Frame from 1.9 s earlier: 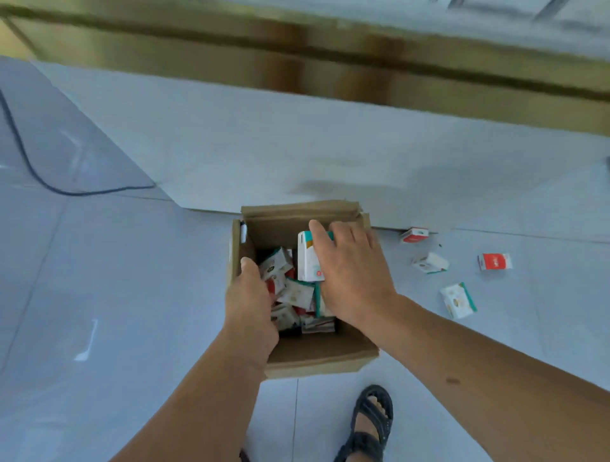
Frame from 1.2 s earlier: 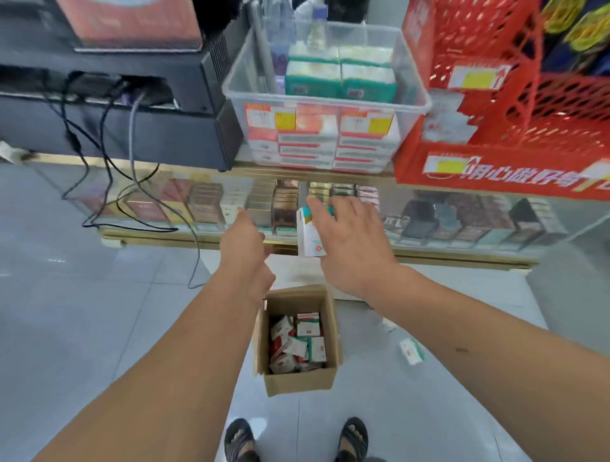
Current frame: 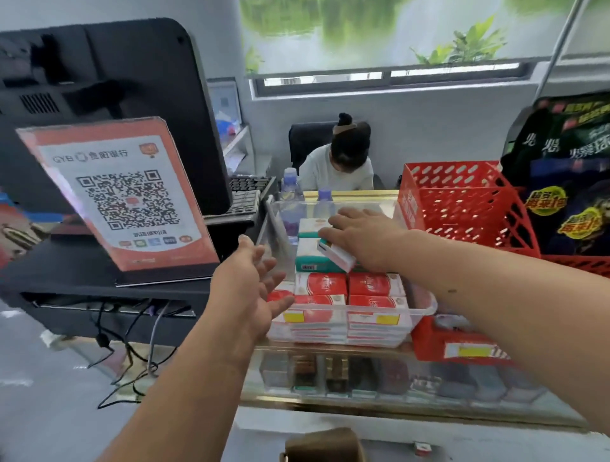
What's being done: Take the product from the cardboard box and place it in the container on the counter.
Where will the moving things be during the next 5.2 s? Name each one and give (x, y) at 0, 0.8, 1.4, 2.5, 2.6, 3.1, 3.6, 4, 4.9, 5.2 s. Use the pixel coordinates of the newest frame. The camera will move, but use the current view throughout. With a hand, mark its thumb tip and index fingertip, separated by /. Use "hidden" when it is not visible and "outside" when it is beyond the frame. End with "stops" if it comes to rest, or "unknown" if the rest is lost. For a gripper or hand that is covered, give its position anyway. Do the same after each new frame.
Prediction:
white and teal tissue pack: (336, 253) (338, 232) (367, 216) stops
left hand: (245, 236)/(271, 249) (277, 228)/(298, 238) (280, 230)/(300, 240) (244, 282)/(277, 292) (245, 307)/(278, 317) outside outside outside outside outside
right hand: (352, 264)/(318, 232) (351, 244)/(340, 228) (353, 251)/(344, 225) (351, 290)/(355, 277) (352, 314)/(355, 295) outside outside outside outside outside

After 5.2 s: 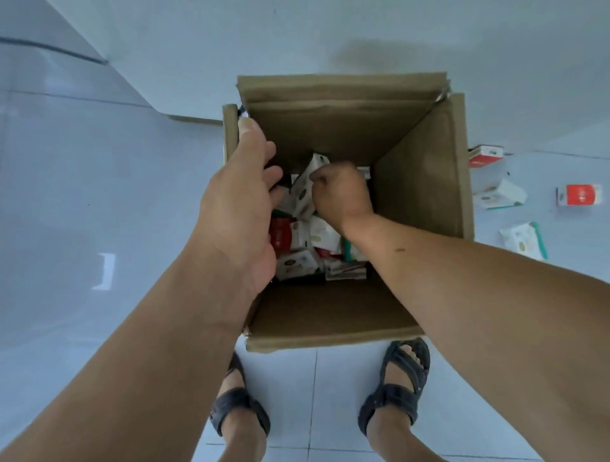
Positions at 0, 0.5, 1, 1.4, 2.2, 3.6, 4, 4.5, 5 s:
white and teal tissue pack: (308, 186) (409, 146) hidden hidden hidden hidden hidden hidden hidden
left hand: (252, 118)/(276, 141) outside/(264, 76) unknown
right hand: (321, 182)/(310, 179) (403, 127)/(415, 84) unknown

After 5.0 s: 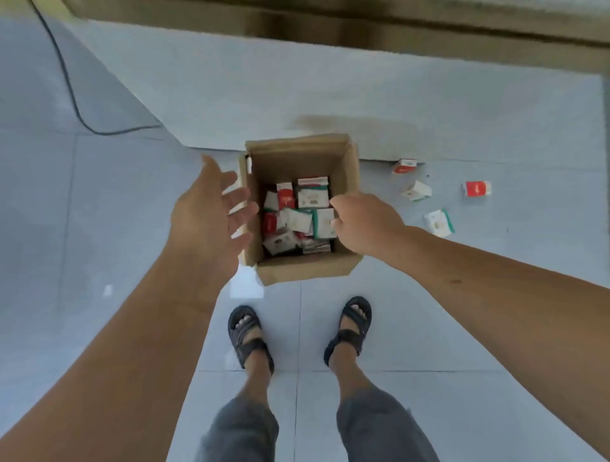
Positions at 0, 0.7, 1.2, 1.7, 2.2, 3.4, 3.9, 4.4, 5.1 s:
white and teal tissue pack: (297, 220) (286, 221) (287, 223) (309, 207) (424, 62) hidden hidden hidden hidden
left hand: (207, 152)/(242, 174) (261, 196)/(263, 206) (263, 196)/(267, 203) (257, 170)/(270, 177) unknown
right hand: (341, 216)/(342, 219) (294, 231)/(291, 210) (294, 234)/(290, 207) (304, 211)/(317, 193) outside/(475, 16) unknown

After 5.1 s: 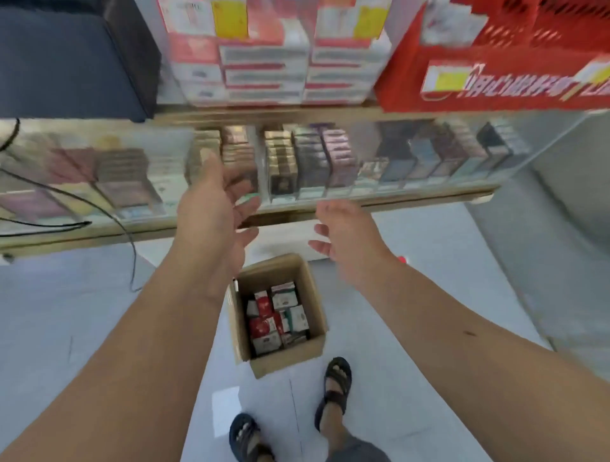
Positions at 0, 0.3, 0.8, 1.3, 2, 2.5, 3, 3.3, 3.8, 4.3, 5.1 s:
white and teal tissue pack: (284, 299) (284, 299) (284, 299) (283, 306) (277, 302) (291, 276) (338, 74) outside outside outside outside
left hand: (207, 154)/(251, 167) (238, 229)/(254, 236) (250, 279)/(258, 282) (249, 281)/(257, 283) (242, 271)/(254, 274) (214, 238)/(238, 242) outside outside outside outside (168, 125)/(225, 149)
right hand: (317, 210)/(313, 204) (302, 285)/(298, 283) (281, 308)/(280, 304) (277, 319)/(278, 295) (272, 305)/(278, 290) (287, 267)/(294, 262) (379, 12)/(374, 16) outside outside outside (331, 178)/(325, 181)

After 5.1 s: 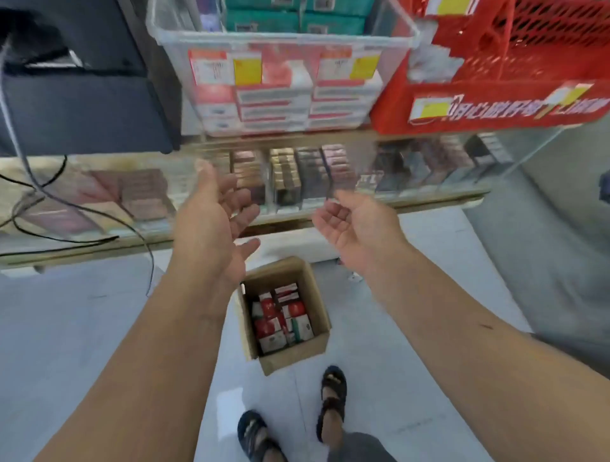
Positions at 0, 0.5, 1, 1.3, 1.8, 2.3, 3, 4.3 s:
white and teal tissue pack: (301, 328) (301, 328) (301, 328) (298, 335) (290, 327) (283, 296) (314, 172) outside
left hand: (199, 162)/(244, 177) (245, 272)/(259, 278) (257, 287)/(262, 292) (255, 297)/(260, 301) (255, 294)/(261, 297) (246, 266)/(261, 268) (205, 29)/(264, 57) outside
right hand: (334, 196)/(328, 198) (324, 309)/(321, 309) (298, 316)/(297, 319) (287, 330)/(292, 326) (285, 331)/(293, 314) (282, 309)/(283, 294) (318, 210)/(303, 135) outside

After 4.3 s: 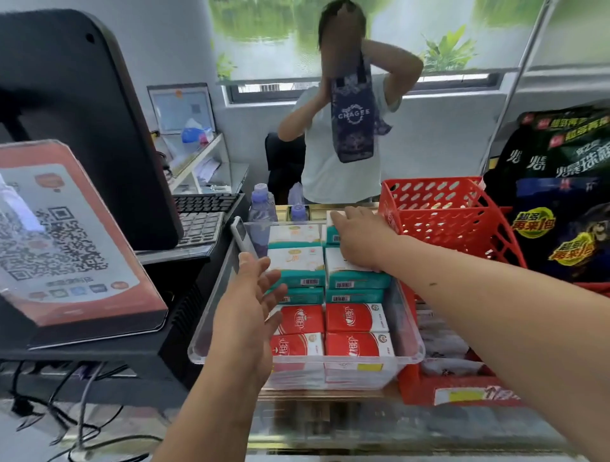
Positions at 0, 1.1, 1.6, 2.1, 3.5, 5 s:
red and white tissue pack: outside outside outside outside outside (343, 323)
left hand: (245, 250)/(276, 258) (196, 370)/(252, 375) outside outside outside (206, 315)/(255, 318)
right hand: (346, 240)/(337, 218) (338, 367)/(335, 320) outside outside outside (332, 308)/(321, 288)

